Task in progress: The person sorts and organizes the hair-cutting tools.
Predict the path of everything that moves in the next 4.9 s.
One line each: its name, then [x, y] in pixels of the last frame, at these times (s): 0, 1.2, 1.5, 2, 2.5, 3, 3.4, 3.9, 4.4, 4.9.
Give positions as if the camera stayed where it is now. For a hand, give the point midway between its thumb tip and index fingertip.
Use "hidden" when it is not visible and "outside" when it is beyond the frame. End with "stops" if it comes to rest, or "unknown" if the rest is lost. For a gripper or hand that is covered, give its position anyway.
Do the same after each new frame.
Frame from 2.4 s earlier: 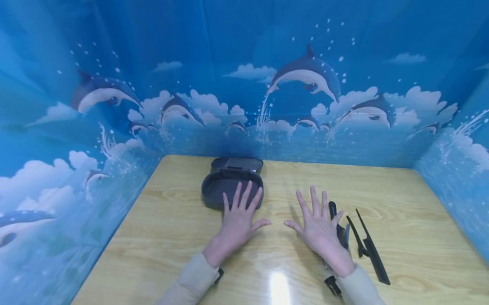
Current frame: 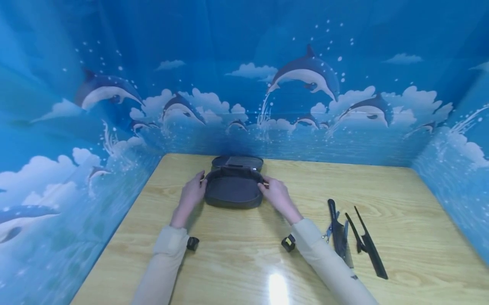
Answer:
gray zippered tool case: [235, 182] [234, 182] [234, 183] [235, 184] [236, 185] [238, 186] [239, 187] [240, 188] [242, 189] [246, 191]
left hand: [203, 175] [205, 177] [206, 177] [206, 178] [207, 179] [208, 181] [210, 182] [211, 183] [213, 184] [216, 186]
right hand: [260, 179] [261, 178] [260, 178] [261, 179] [262, 181] [263, 182] [265, 184] [266, 185] [269, 186] [272, 187]

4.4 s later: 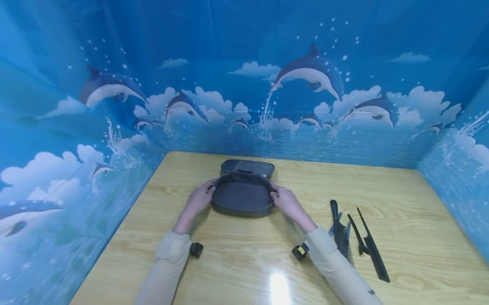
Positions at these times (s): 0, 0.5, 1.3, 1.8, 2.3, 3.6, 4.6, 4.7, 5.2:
gray zippered tool case: [244, 188] [247, 190] [251, 192] [254, 194] [256, 195] [263, 199] [268, 202] stops
left hand: [215, 183] [218, 184] [222, 187] [224, 188] [227, 191] [235, 196] [239, 200] stops
right hand: [271, 186] [274, 187] [278, 189] [281, 190] [284, 192] [292, 197] [296, 201] stops

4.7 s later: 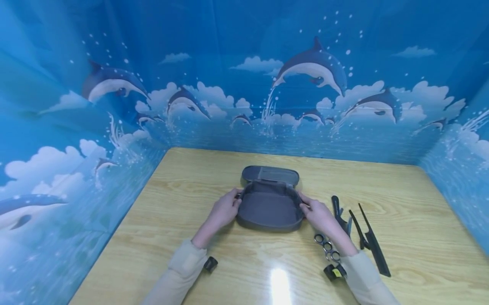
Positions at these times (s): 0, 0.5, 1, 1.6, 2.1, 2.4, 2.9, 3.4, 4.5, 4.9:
gray zippered tool case: [270, 198] [271, 200] [273, 202] [273, 205] [274, 208] [274, 209] [275, 213] stops
left hand: [241, 196] [242, 198] [242, 200] [243, 203] [243, 206] stops
right hand: [299, 197] [301, 199] [302, 202] [303, 204] [304, 207] [305, 209] [305, 213] [307, 211] [327, 232] [326, 233]

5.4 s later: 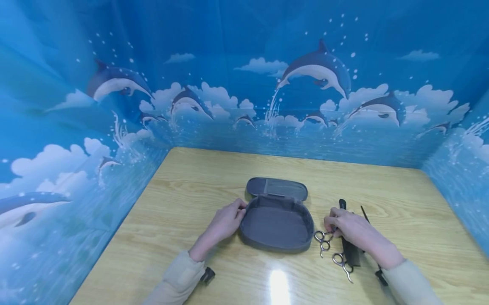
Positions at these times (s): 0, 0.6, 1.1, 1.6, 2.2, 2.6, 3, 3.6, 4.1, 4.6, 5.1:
silver hair scissors: [331, 233] [333, 228] [331, 224] [331, 218] [328, 210] [325, 207] [308, 210] [290, 215] [286, 215] stops
left hand: [245, 209] [246, 210] [245, 210] [245, 210] [245, 209] [248, 201] [270, 202] [283, 204] [280, 209] stops
right hand: [331, 233] [333, 228] [331, 225] [330, 219] [328, 215] [324, 212] [310, 214] [292, 219] [289, 217] stops

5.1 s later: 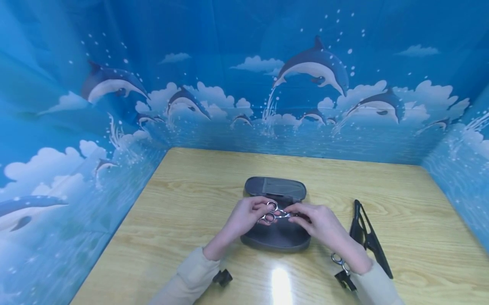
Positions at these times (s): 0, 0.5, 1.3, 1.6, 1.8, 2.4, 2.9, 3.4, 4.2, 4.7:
silver hair scissors: [280, 213] [274, 204] [251, 178] [242, 174] [240, 175] [237, 179] [239, 180] [238, 180] [244, 182] [245, 181]
left hand: [274, 207] [265, 197] [237, 174] [229, 168] [227, 170] [224, 174] [226, 175] [227, 177] [232, 179] [233, 177]
right hand: [286, 216] [296, 201] [300, 201] [300, 204] stops

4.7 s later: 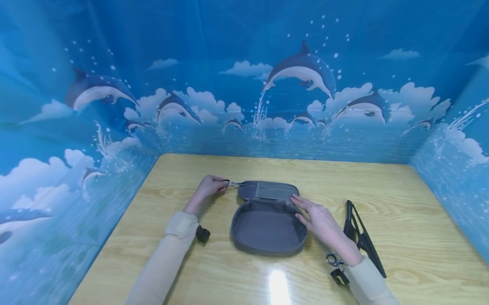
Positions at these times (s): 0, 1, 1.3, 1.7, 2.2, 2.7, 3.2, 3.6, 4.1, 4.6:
silver hair scissors: [238, 185] [242, 183] [243, 183] [245, 182] [246, 183] [248, 183] [249, 183] [249, 182] [251, 183] [252, 184]
left hand: [225, 182] [230, 182] [232, 182] [232, 182] [233, 183] [237, 183] [239, 183] [243, 183] stops
right hand: [293, 207] [274, 180] [261, 181] [255, 183] [258, 183] [259, 182] [259, 181] [255, 182] stops

